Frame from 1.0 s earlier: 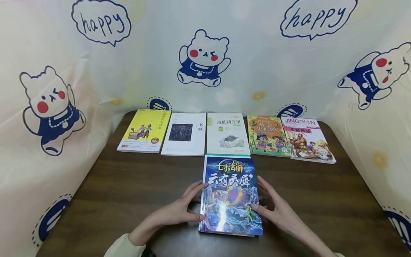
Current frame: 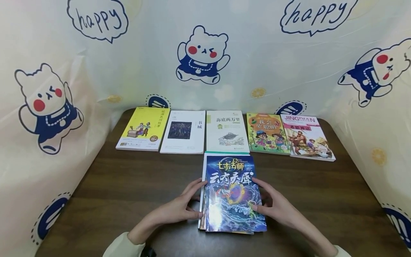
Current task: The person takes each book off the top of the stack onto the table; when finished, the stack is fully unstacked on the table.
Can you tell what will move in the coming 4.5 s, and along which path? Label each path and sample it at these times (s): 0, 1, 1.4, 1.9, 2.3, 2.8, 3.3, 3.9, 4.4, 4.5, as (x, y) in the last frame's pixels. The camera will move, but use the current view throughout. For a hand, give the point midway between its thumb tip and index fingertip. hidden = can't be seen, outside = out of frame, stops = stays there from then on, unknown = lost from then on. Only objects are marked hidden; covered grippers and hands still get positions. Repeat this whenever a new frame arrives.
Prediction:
dark blue fantasy book: (235, 193) (240, 197) (245, 198) (257, 192) (272, 188) (290, 186) (305, 188) (323, 193) (327, 193) (327, 192)
right hand: (246, 193) (253, 195) (259, 194) (272, 191) (289, 187) (307, 184) (323, 188) (341, 195) stops

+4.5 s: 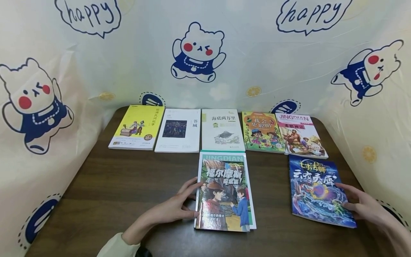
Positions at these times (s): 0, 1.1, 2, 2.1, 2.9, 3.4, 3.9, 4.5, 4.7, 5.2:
Sherlock Holmes cartoon book: (222, 195) (222, 195) (222, 195) (222, 195) (222, 195) (222, 195) (223, 195) (227, 195) (228, 196) (232, 198)
right hand: (333, 194) (337, 188) (327, 169) (316, 168) (263, 179) (234, 195) (232, 199) (235, 198) (236, 198) (242, 200)

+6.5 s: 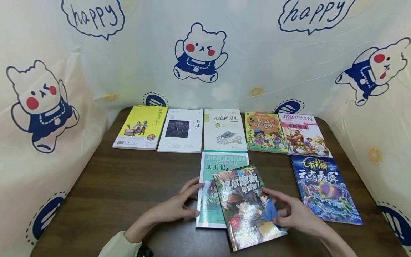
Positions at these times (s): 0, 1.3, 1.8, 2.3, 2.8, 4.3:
Sherlock Holmes cartoon book: (248, 206) (283, 189) (285, 186) (277, 183) stops
right hand: (262, 204) (298, 190) (297, 187) (287, 187) (285, 188) (272, 180)

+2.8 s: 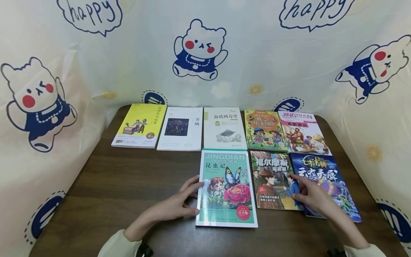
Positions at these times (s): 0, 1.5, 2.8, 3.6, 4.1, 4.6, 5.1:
teal book with butterfly and flower: (227, 186) (227, 186) (227, 186) (223, 187) (220, 189) (218, 186) (194, 179)
left hand: (197, 197) (197, 196) (199, 194) (198, 191) (196, 193) (194, 191) (172, 186)
right hand: (285, 186) (272, 179) (246, 191) (242, 191) stops

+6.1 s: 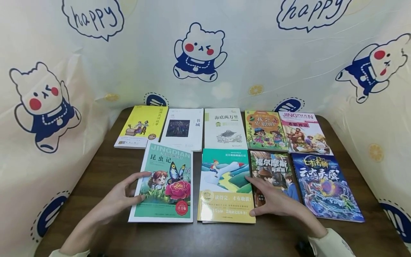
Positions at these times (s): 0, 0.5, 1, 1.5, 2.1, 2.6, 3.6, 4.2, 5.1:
left hand: (142, 185) (150, 187) (151, 187) (147, 189) (149, 189) (156, 189) (188, 185) (200, 189) (206, 190)

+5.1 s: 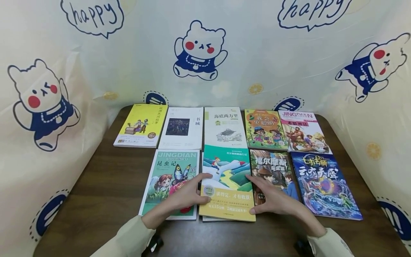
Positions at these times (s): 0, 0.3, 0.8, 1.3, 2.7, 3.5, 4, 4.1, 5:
green and yellow book with flying goose: (227, 181) (227, 180) (224, 179) (215, 179) (167, 166) (140, 156) (119, 154) (114, 155) (109, 173)
left hand: (206, 188) (206, 185) (205, 186) (196, 187) (144, 173) (113, 160) (88, 160) (83, 161) (84, 176)

